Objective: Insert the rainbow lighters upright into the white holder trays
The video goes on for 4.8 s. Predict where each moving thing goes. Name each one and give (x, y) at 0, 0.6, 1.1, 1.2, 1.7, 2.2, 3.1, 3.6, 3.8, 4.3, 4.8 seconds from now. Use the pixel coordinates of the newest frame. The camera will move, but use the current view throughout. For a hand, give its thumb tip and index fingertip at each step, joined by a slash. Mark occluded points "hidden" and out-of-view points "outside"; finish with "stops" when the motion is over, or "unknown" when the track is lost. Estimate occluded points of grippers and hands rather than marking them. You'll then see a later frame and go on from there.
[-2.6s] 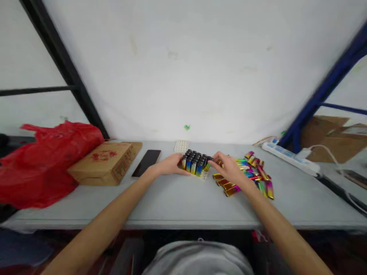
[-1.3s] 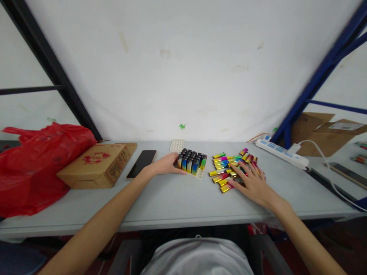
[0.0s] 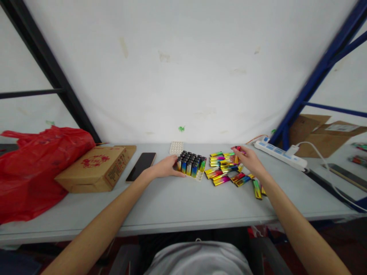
red rainbow lighter: (239, 149) (213, 157) (212, 160) (212, 160) (211, 161) (211, 159) (202, 166) stops
silver-gold rainbow lighter: hidden hidden hidden hidden hidden hidden hidden hidden hidden (227, 160) (219, 146)
right hand: (233, 149)/(231, 150) (206, 153)/(213, 164) (205, 158)/(211, 167) (205, 157)/(212, 166) (205, 160)/(212, 168) (205, 159)/(205, 162) (203, 164)/(206, 169) (207, 160)/(212, 167) (221, 155)/(222, 158) (228, 162)/(226, 162) (221, 143)/(221, 139)

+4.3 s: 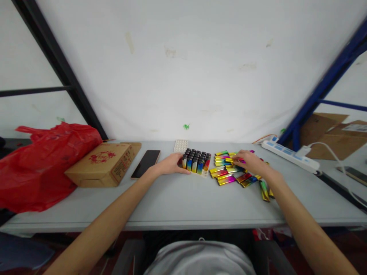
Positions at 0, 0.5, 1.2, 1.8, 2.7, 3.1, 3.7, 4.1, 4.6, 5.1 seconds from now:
silver-gold rainbow lighter: (232, 160) (225, 144) (217, 157) (216, 159) (206, 168) stops
green rainbow lighter: hidden hidden hidden hidden hidden (222, 153) (222, 153) (218, 150) (217, 148) (220, 145)
right hand: (233, 162)/(231, 161) (227, 142)/(227, 138) (210, 155)/(220, 167) (209, 158)/(216, 166) (205, 166)/(210, 170) (203, 168)/(211, 171) (223, 154)/(219, 152) (222, 148)/(219, 149) (220, 152)/(218, 148) (219, 141)/(219, 138)

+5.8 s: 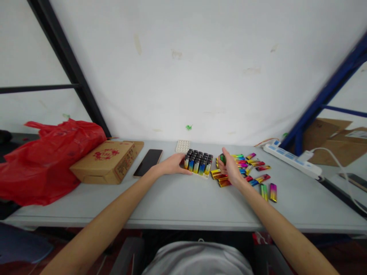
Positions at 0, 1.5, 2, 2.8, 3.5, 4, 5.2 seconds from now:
white holder tray: (197, 167) (198, 168) (197, 168) (199, 163) (205, 150) stops
white holder tray: (183, 146) (183, 146) (183, 146) (183, 146) (183, 146) (185, 145) (201, 163)
green rainbow lighter: (222, 159) (210, 170) (208, 170) (215, 148) stops
left hand: (192, 175)/(191, 162) (192, 175)/(191, 162) (192, 175)/(192, 162) (195, 171)/(189, 160) (202, 157)/(195, 147) (196, 156)/(189, 146) (194, 174)/(192, 158)
right hand: (221, 147)/(223, 164) (210, 165)/(216, 167) (207, 171)/(212, 170) (216, 163)/(214, 157) (217, 165)/(215, 160) (217, 164)/(215, 159) (223, 151)/(219, 150)

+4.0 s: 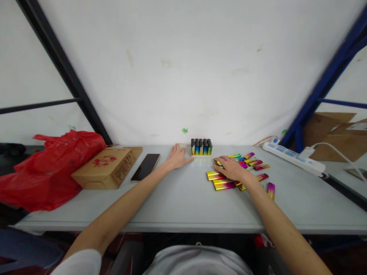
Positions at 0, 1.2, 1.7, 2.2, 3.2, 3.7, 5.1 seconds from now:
white holder tray: (181, 148) (196, 165) (196, 165) (196, 165) (194, 166) (195, 167) (198, 165)
magenta rainbow lighter: hidden (217, 153) (199, 147) (198, 154) (193, 156) (190, 158) (187, 157)
left hand: (193, 158)/(186, 149) (191, 176)/(189, 161) (189, 175)/(187, 163) (195, 176)/(192, 164) (195, 176)/(192, 164) (195, 176)/(192, 163) (190, 173)/(190, 162)
right hand: (214, 166)/(213, 161) (217, 152)/(214, 151) (207, 139)/(206, 148) (198, 150)/(205, 160) (196, 154)/(197, 160) (194, 157)/(197, 159) (223, 164)/(220, 163)

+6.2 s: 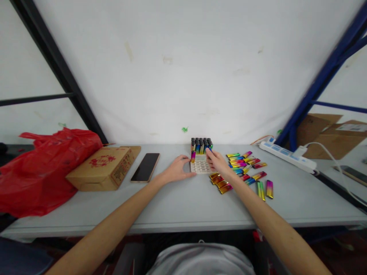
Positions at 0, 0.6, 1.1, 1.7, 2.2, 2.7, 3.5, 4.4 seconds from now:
blue rainbow lighter: (210, 154) (211, 157) (207, 155) (198, 159) (194, 160) stops
pink rainbow lighter: hidden hidden hidden hidden hidden (227, 182) (226, 168) hidden
right hand: (205, 148)/(208, 158) (204, 153)/(209, 163) (202, 153)/(203, 158) (199, 157)/(200, 161) (196, 161)/(197, 162) (228, 178)/(226, 178) (233, 174)/(229, 169) unknown

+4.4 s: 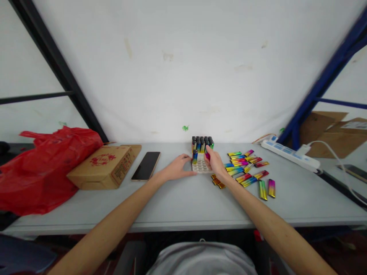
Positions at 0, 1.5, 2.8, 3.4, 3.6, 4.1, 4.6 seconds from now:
gold rainbow lighter: hidden hidden (219, 174) (224, 168) (214, 151) (206, 151) (205, 158)

